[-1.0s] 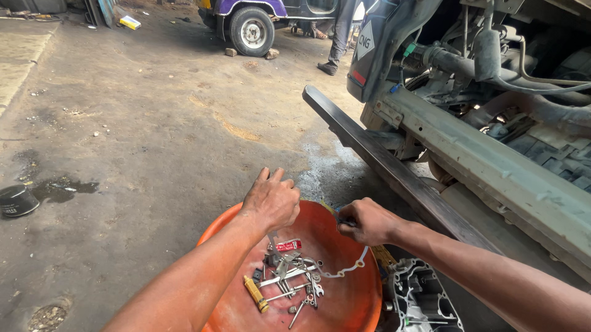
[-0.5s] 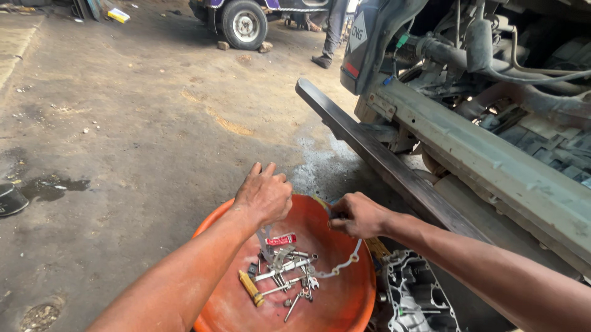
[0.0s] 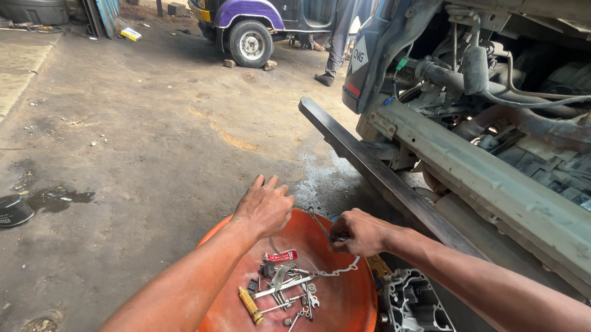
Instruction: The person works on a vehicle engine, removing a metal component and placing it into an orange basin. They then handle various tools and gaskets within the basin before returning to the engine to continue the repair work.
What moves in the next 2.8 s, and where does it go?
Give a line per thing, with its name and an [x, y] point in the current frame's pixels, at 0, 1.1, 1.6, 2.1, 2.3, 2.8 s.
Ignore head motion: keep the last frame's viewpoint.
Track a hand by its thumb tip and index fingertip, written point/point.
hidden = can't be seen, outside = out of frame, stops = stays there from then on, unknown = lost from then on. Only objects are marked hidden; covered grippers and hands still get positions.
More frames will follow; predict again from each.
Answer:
thin grey engine gasket: [314, 244] [312, 252] [310, 250] [298, 246] [304, 244] [319, 245]
left hand: [286, 211]/[282, 207] [296, 213]/[302, 204] [291, 211]/[297, 202] [270, 207]/[272, 201] [263, 219]/[269, 205] [318, 217]/[317, 209]
right hand: [333, 247]/[344, 248] [331, 243]/[332, 248] [336, 242]/[341, 249] [336, 228]/[336, 228] [333, 214]/[337, 220] [333, 216]/[335, 214]

